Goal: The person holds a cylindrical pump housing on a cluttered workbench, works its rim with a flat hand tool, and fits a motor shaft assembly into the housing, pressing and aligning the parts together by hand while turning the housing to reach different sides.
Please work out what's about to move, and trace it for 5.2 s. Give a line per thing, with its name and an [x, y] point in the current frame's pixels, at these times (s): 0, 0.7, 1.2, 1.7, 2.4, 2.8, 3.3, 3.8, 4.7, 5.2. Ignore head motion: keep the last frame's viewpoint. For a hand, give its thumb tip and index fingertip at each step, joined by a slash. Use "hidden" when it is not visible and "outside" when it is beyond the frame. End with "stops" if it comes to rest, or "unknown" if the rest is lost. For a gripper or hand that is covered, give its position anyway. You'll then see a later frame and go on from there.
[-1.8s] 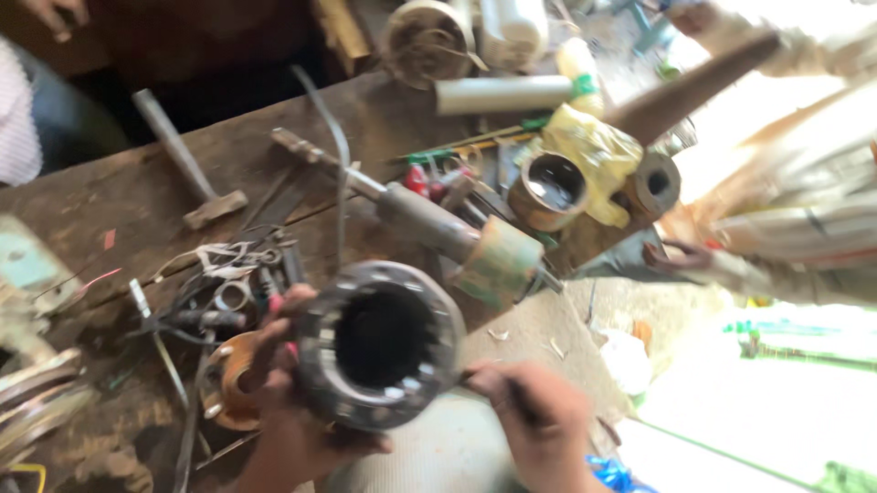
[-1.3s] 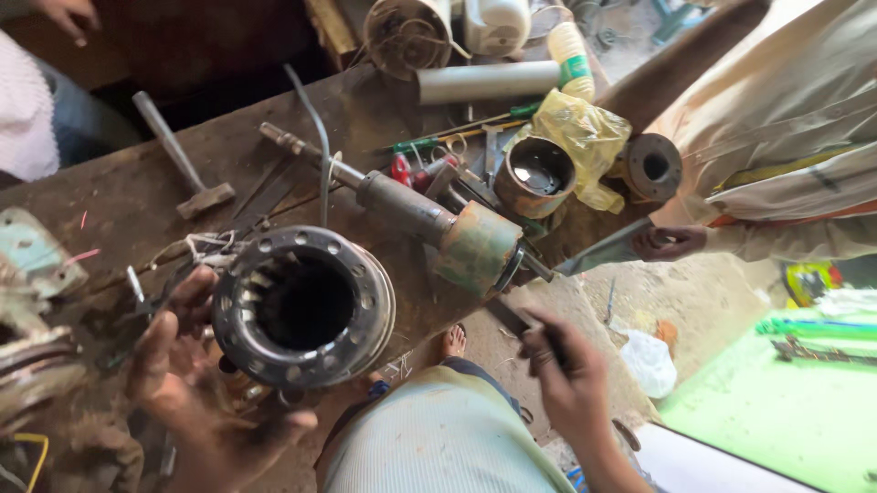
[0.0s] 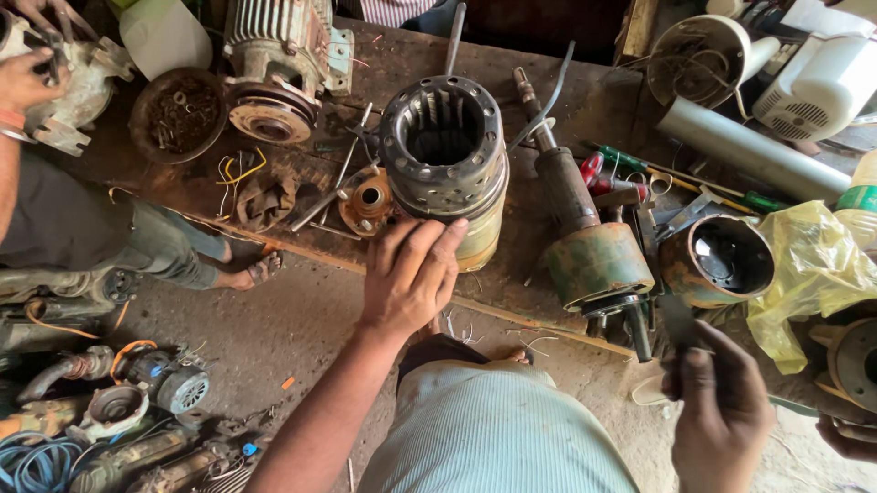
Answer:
cylindrical metal pump housing: [449, 171] [451, 166] [451, 166] [451, 166] [451, 166] [452, 171] [464, 177] [453, 171] [435, 208] [467, 220]
flat dark metal blade tool: [681, 329] [485, 242] [435, 239] [400, 208] [569, 272] [437, 274] [491, 262] [502, 265] [519, 157] [494, 149]
left hand: [445, 248]/[456, 222] [377, 231]/[349, 194] [336, 206]/[317, 174] [358, 180]/[344, 148] [355, 176]/[344, 142] [408, 244]/[406, 120] [412, 243]/[403, 122] [377, 139]/[443, 107] [368, 151]/[425, 133] [363, 159]/[424, 137]
right hand: [695, 357]/[698, 335] [508, 259]/[488, 232] [453, 254]/[425, 223] [421, 251]/[409, 213] [567, 305]/[571, 287] [462, 307]/[460, 278] [498, 290]/[497, 256] [504, 274]/[510, 250] [528, 193]/[524, 154] [514, 155]/[495, 126]

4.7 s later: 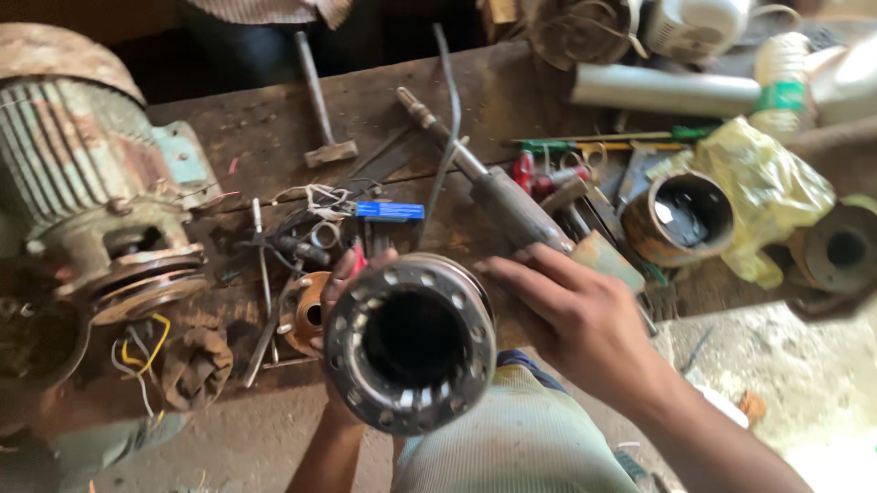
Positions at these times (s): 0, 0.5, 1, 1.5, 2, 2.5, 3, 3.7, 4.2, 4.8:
cylindrical metal pump housing: [411, 340] [434, 342] [401, 312] [396, 307] [439, 322] [422, 333] [413, 328] stops
flat dark metal blade tool: [486, 268] [452, 265] [420, 262] [424, 264] [478, 237] [521, 378] [549, 403] [673, 342] [667, 322] [543, 254]
left hand: [309, 334]/[352, 251] [308, 346]/[355, 258] [314, 337]/[340, 255] [316, 327]/[346, 252] [317, 314]/[351, 254] [317, 376]/[304, 272] [404, 387]/[313, 293] [377, 391]/[387, 375] [445, 383]/[438, 372] [542, 314]/[516, 285]
right hand: [514, 302]/[493, 268] [474, 259]/[440, 239] [440, 214]/[394, 233] [441, 228]/[404, 238] [508, 247]/[471, 225] [523, 394]/[522, 376] [541, 413]/[539, 399] [665, 370]/[668, 350] [656, 328]/[652, 326] [566, 255]/[556, 235]

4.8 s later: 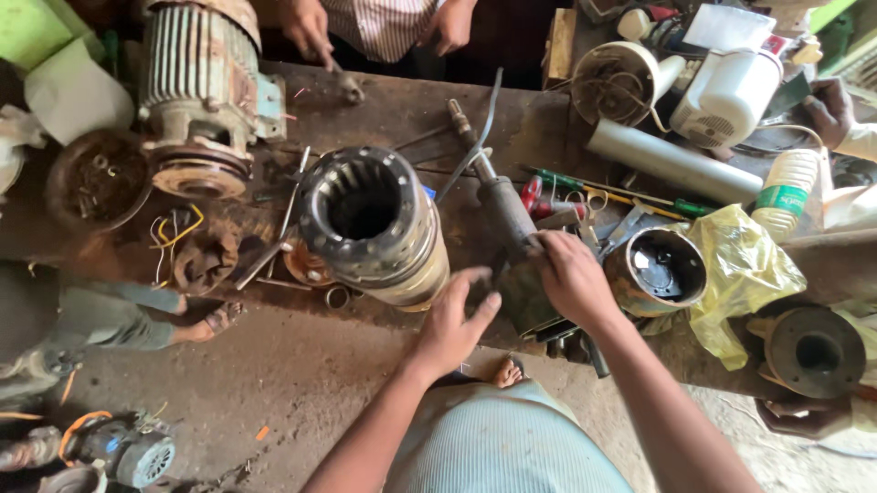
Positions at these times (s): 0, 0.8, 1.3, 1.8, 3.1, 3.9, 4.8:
flat dark metal blade tool: [518, 252] [523, 258] [531, 276] [531, 296] [734, 87] [843, 141] [622, 278]
motor shaft assembly with green end cap: [510, 219] [522, 233] [524, 246] [527, 238] [561, 238] [564, 267] [519, 277]
left hand: [497, 297]/[486, 270] [542, 179]/[486, 175] [550, 179]/[512, 181] [554, 167]/[530, 158] [604, 250]/[563, 185] [608, 310]/[583, 217] [568, 316]/[559, 227]
right hand: [537, 258]/[534, 239] [524, 270]/[531, 262] [528, 291]/[539, 283] [523, 278]/[548, 291] [699, 60]/[686, 110] [788, 124]/[758, 158] [626, 301]/[619, 275]

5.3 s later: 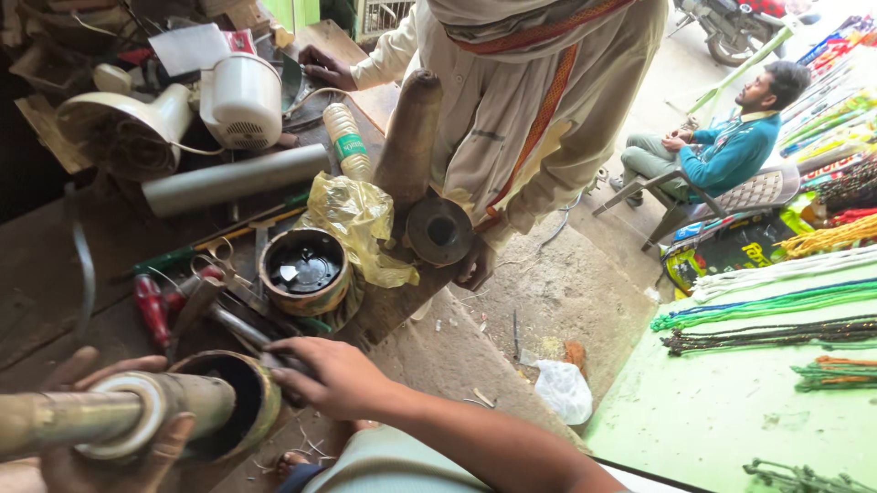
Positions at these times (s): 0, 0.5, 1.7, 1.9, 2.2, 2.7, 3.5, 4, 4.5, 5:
flat dark metal blade tool: [285, 362] [294, 379] [291, 392] [292, 391] [291, 379] [282, 376] [287, 374] [285, 379] [282, 380] [282, 371]
motor shaft assembly with green end cap: [158, 411] [154, 406] [227, 354] [234, 358] [235, 360] [227, 364] stops
left hand: [194, 419]/[100, 359] [199, 421]/[131, 353] [168, 355]/[181, 342] [170, 360]/[184, 350] [170, 363]/[184, 353] [166, 361]/[180, 351] [161, 362]/[177, 350] [168, 361]/[182, 352] [171, 355]/[180, 343] [163, 360]/[178, 350]
right hand: [276, 379]/[269, 349] [286, 391]/[287, 360] [285, 400]/[289, 371] [287, 400]/[291, 372] [285, 387]/[288, 359] [279, 383]/[279, 353] [278, 375]/[272, 345] [277, 377]/[265, 345] [277, 380]/[263, 348] [282, 380]/[271, 351]

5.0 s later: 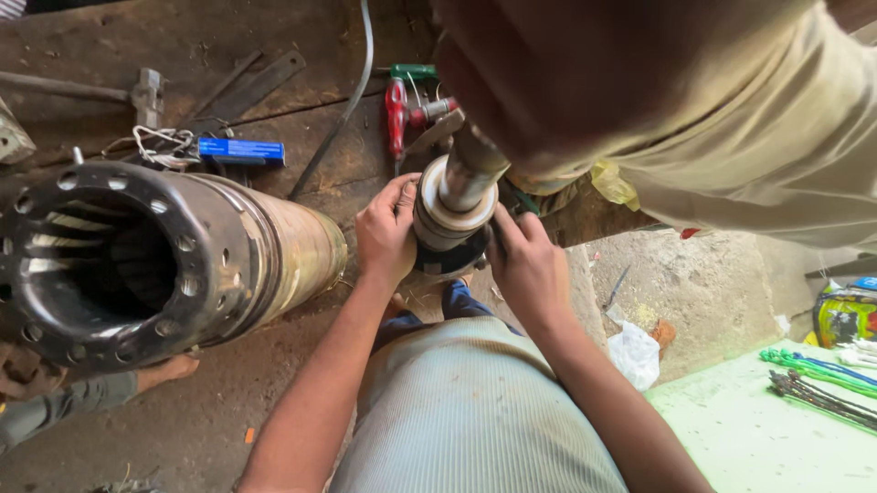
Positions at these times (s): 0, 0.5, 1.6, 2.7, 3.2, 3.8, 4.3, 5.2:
right hand: [491, 243]/[494, 212] [488, 237]/[492, 202] [483, 233]/[485, 197] [483, 235]/[488, 210] [485, 234]/[492, 222] [488, 239]/[494, 221] [485, 241]/[488, 207] [488, 242]/[489, 206]

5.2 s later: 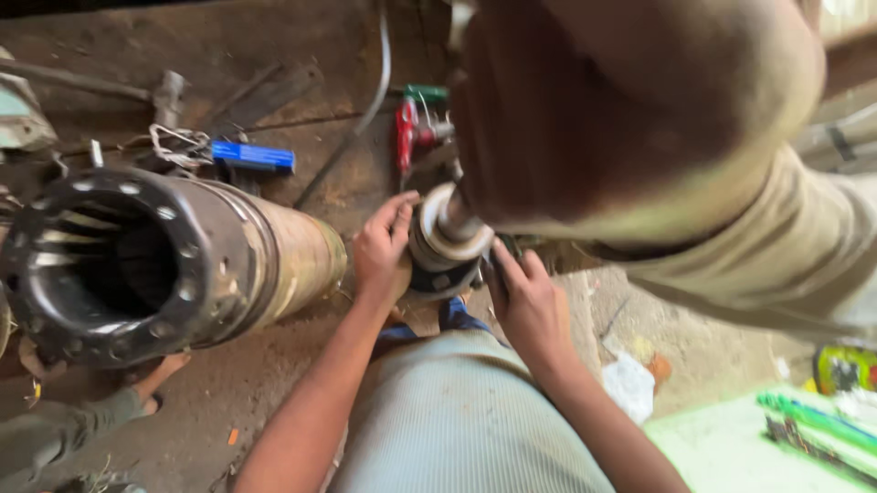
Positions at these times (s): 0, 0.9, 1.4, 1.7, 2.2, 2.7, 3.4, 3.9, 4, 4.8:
flat dark metal blade tool: [493, 274] [494, 268] [484, 255] [484, 262] [486, 260] [488, 258] [501, 254] [511, 251] [509, 255] [489, 259]
motor shaft assembly with green end cap: [449, 233] [450, 226] [449, 222] [456, 221] [460, 220] [457, 221] [444, 218] [440, 220] [441, 216] [451, 218]
left hand: [412, 196]/[415, 187] [419, 191]/[422, 182] [420, 187]/[423, 177] [421, 185]/[426, 173] [417, 187]/[424, 176] [424, 187]/[429, 176] [428, 185]/[430, 168] [398, 203]/[400, 186] [401, 199]/[405, 184] [399, 196]/[404, 186]
right hand: [485, 264]/[489, 229] [482, 251]/[488, 227] [481, 253]/[486, 232] [481, 259]/[486, 242] [483, 257]/[487, 244] [482, 248]/[492, 235] [478, 239]/[481, 215] [507, 259]/[513, 246] [503, 257]/[506, 239] [482, 256]/[489, 233]

